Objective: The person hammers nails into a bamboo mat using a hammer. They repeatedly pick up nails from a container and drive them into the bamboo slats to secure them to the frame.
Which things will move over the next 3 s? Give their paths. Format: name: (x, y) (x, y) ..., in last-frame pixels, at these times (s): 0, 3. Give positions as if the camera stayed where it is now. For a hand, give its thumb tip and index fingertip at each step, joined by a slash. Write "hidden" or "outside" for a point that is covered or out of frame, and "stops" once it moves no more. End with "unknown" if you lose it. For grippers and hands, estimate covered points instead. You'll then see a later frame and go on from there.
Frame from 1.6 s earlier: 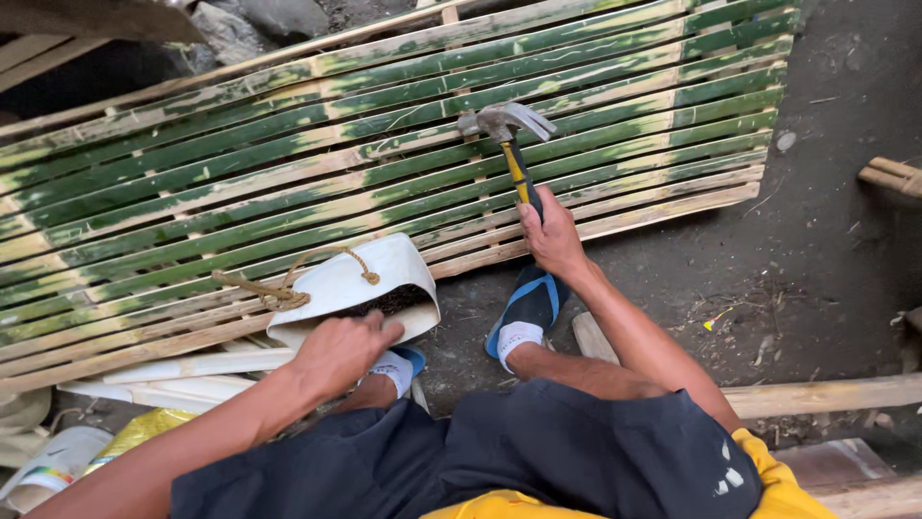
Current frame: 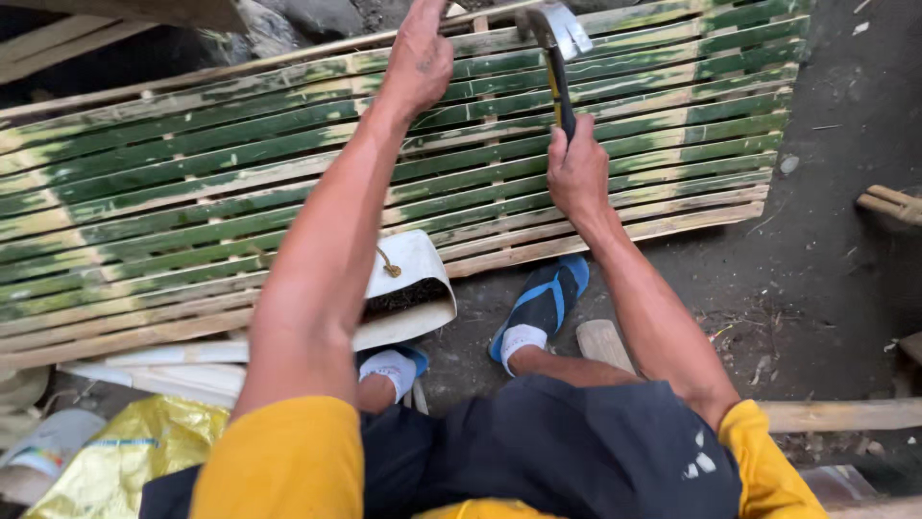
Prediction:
claw hammer with yellow and black handle: (556, 75) (219, 113)
left hand: (442, 42)/outside (134, 167)/(132, 158)
right hand: (551, 127)/(566, 120) (253, 149)/(266, 136)

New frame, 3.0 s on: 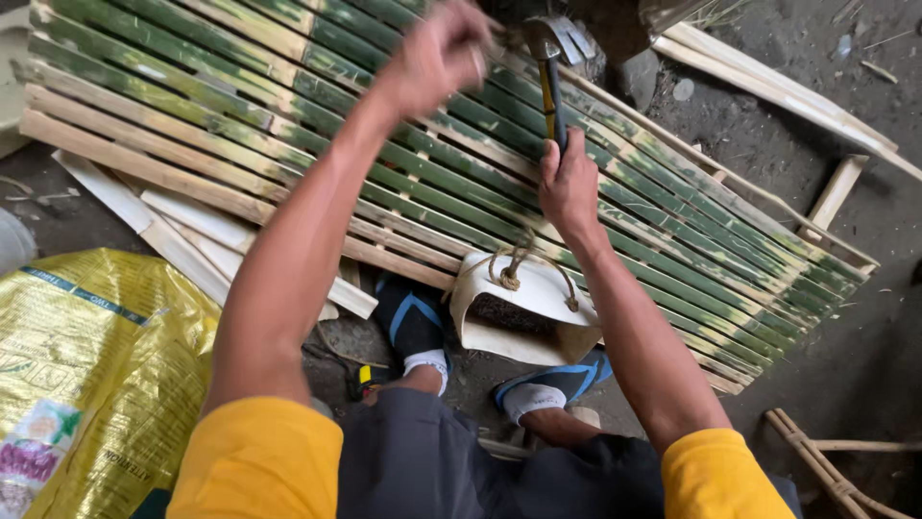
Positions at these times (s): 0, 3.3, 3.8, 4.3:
claw hammer with yellow and black handle: (550, 89) (582, 162) (633, 239) (633, 239)
long pale bamboo slat: (764, 91) (764, 91) (734, 102) (709, 111)
left hand: (481, 79)/(481, 69) outside (552, 388)/(554, 378) (490, 317)/(509, 306)
right hand: (549, 135)/(562, 132) (612, 191)/(626, 169) unknown

